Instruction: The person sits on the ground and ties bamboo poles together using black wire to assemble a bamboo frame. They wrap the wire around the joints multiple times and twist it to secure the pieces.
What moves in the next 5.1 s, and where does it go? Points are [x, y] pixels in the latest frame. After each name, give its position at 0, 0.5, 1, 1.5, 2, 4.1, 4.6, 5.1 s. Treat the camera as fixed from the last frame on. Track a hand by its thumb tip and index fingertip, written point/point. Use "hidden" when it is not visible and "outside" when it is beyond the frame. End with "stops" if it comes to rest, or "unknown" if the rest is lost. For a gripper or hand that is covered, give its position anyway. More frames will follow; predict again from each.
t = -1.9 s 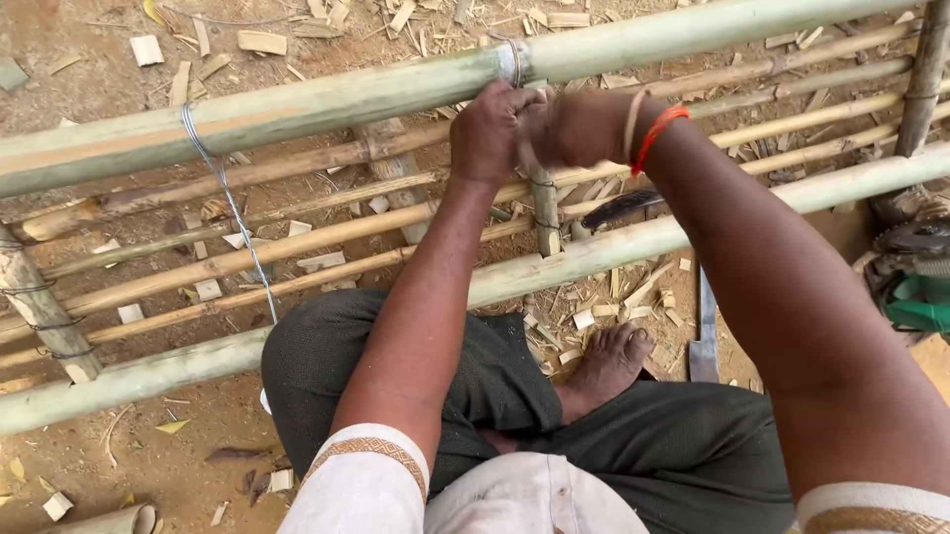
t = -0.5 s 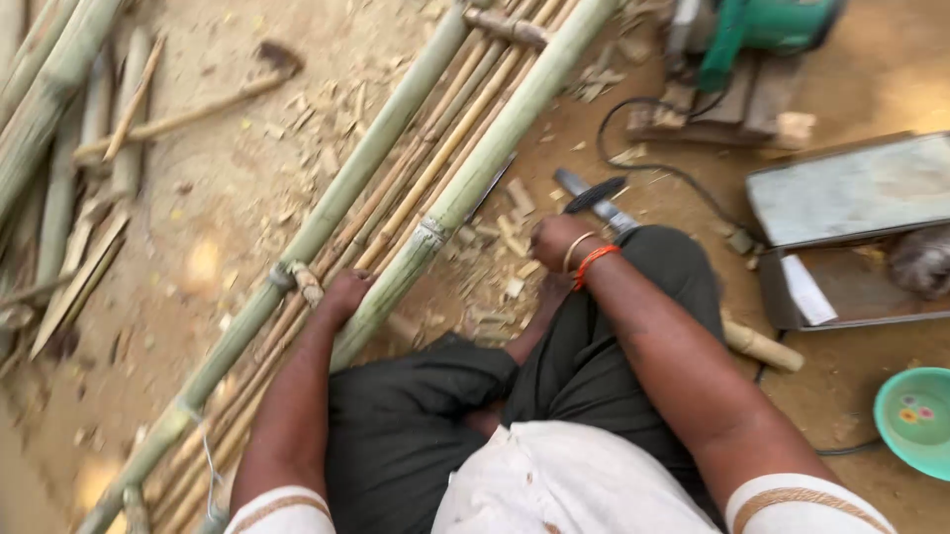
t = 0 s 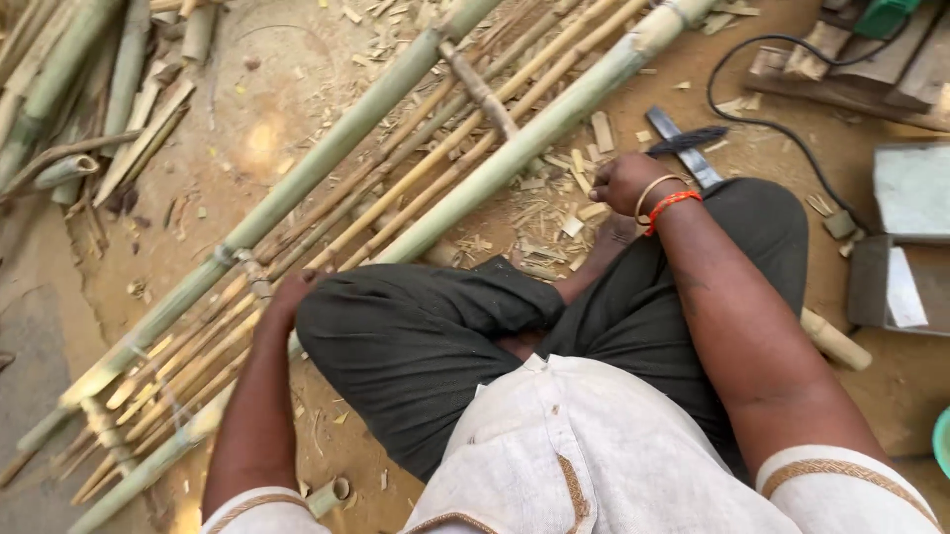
bamboo frame: [371, 185] [400, 217] [381, 231] [358, 249] stops
bundle of black wire: [686, 141] [706, 127] [664, 181] [570, 218] [560, 196] [501, 249] [564, 219] [558, 196]
left hand: [328, 271]/[318, 280] [228, 348]/[226, 344] unknown
right hand: [594, 199]/[600, 192] [620, 186]/[627, 180] [603, 202]/[587, 194] [602, 155]/[592, 155] [687, 121]/[660, 109] outside unknown

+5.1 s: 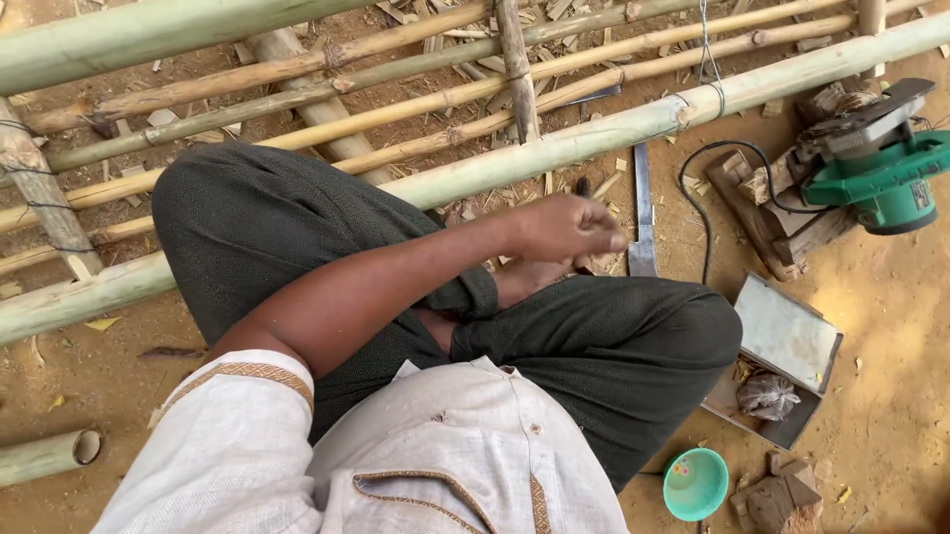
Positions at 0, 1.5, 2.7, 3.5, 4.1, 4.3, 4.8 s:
bundle of black wire: [582, 193] [563, 220] [550, 213] [530, 206] [547, 204] stops
left hand: [618, 240]/[608, 244] [502, 109]/[486, 154] [465, 66]/[461, 55] [493, 130]/[489, 143] [492, 138]/[489, 152] [490, 148]/[484, 153] [482, 155]/[472, 143]

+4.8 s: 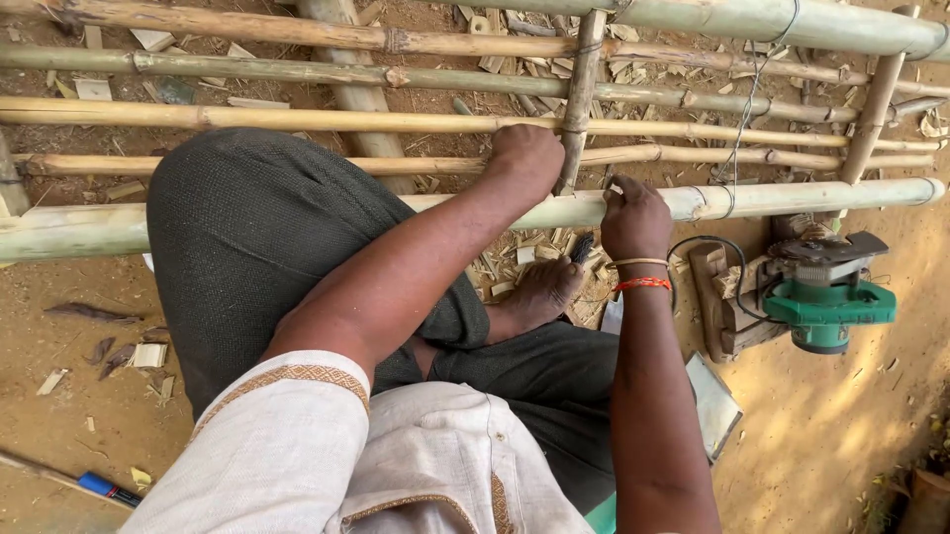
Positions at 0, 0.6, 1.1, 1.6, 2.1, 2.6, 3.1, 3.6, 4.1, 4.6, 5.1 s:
bundle of black wire: [580, 249] [594, 286] [609, 281] [554, 261] [502, 243] [509, 246] [515, 248] [514, 246] [523, 247] [542, 255] [530, 259]
left hand: [531, 182]/[525, 165] [550, 126]/[539, 133] [560, 104]/[560, 114] [597, 159]/[598, 157] [583, 141]/[584, 156] [583, 211]/[580, 211] [580, 174]/[574, 168] [585, 170]/[577, 172] [581, 172]/[576, 178] [584, 171]/[574, 179] [580, 173]/[588, 173]
right hand: [616, 194]/[620, 179] [635, 247]/[635, 238] [673, 239]/[662, 246] [659, 146]/[639, 145] [595, 170]/[600, 176] [583, 142]/[600, 152] [604, 199]/[598, 200] [594, 174]/[585, 196] [590, 174]/[584, 190] [581, 181]/[572, 194] [603, 183]/[578, 188]

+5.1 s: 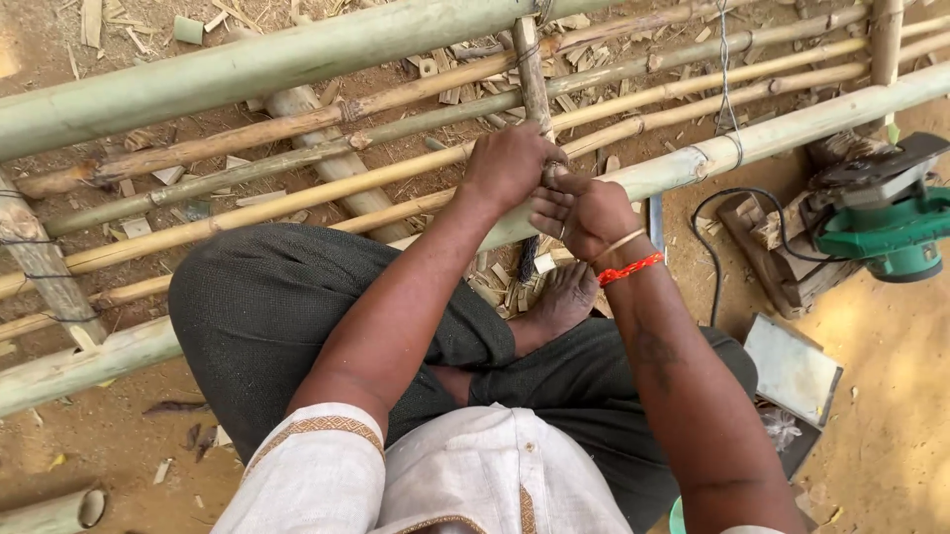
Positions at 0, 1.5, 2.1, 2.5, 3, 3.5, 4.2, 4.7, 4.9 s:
bundle of black wire: [527, 260] hidden [550, 234] [536, 227] [540, 203] [557, 191] [608, 264] [639, 249] [652, 243]
left hand: [548, 163]/[558, 160] [559, 156]/[555, 148] [551, 154]/[553, 151] [544, 146]/[542, 143] [525, 117]/[510, 125] [565, 133]/[572, 140] [529, 105]/[508, 133] [535, 126]/[507, 150] [540, 124]/[507, 163]
right hand: [575, 165]/[552, 179] [564, 163]/[566, 173] [586, 162]/[588, 167] [580, 181]/[574, 188] [562, 206]/[547, 202] [578, 170]/[555, 173] [658, 202]/[652, 190] [643, 177]/[631, 169] [645, 180]/[633, 171]

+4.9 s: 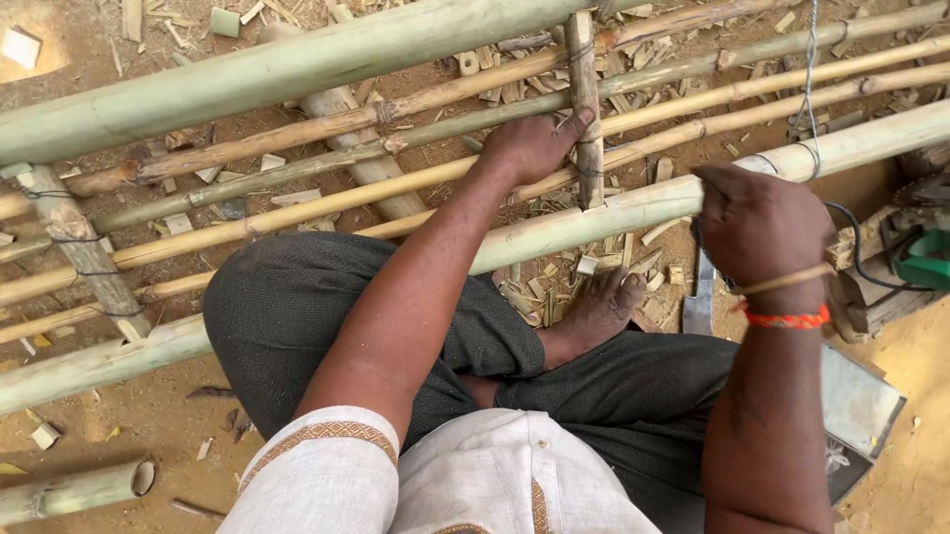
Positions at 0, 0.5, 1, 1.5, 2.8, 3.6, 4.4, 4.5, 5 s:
bundle of black wire: [704, 245] [644, 241] [623, 237] hidden [626, 234] [617, 213] [641, 222] [645, 231] [579, 159]
left hand: [587, 117]/[551, 156] [549, 143]/[542, 142] [560, 88]/[556, 92] [581, 38]/[578, 49] [562, 136]/[556, 145] [538, 101]/[543, 96] [525, 81]/[528, 87] [539, 97]/[543, 101] [567, 133]/[577, 108]
right hand: [698, 177]/[686, 168] [644, 166]/[635, 157] [612, 165]/[619, 154] [592, 147]/[592, 126] [629, 130]/[641, 140] [589, 212]/[625, 192] [655, 121]/[636, 138] [664, 139]/[645, 153] [574, 80]/[581, 61]

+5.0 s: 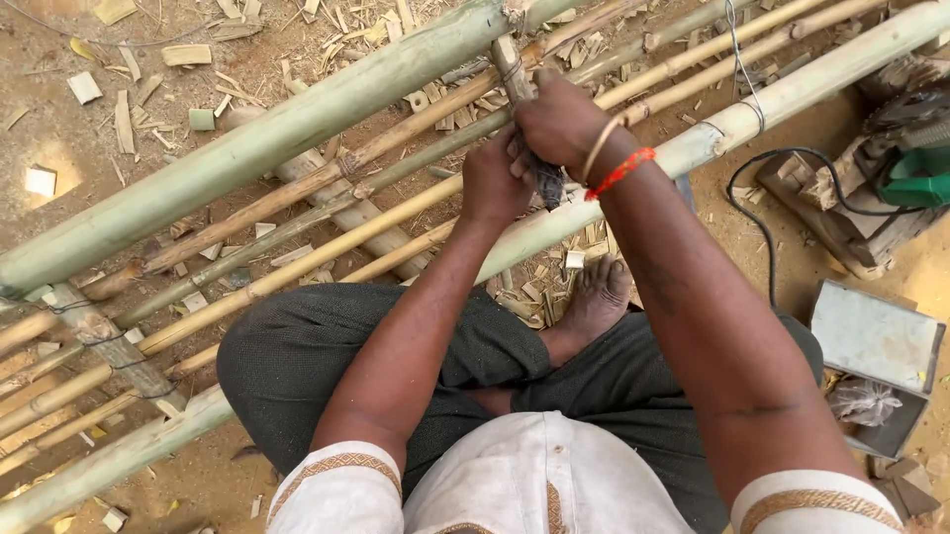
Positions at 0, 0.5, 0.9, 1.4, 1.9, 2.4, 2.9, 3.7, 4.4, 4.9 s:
bundle of black wire: [545, 175] [526, 134] [527, 142] [528, 154] [528, 193] [587, 196] [564, 177] [578, 221] [586, 197] [604, 214]
left hand: [528, 153]/[533, 128] [537, 128]/[531, 131] [516, 139]/[516, 140] [501, 139]/[509, 135] [514, 164]/[518, 163] [537, 141]/[543, 157] [555, 187]/[554, 189] [550, 165]/[549, 178] [539, 167]/[537, 175] [541, 164]/[540, 176]
right hand: [520, 106]/[525, 86] [563, 111]/[561, 106] [566, 138]/[581, 138] [573, 175]/[553, 166] [564, 135]/[567, 143] [564, 150]/[589, 162] [548, 152]/[556, 155] [550, 149]/[556, 158] [576, 159]/[587, 158] [589, 153]/[594, 160]

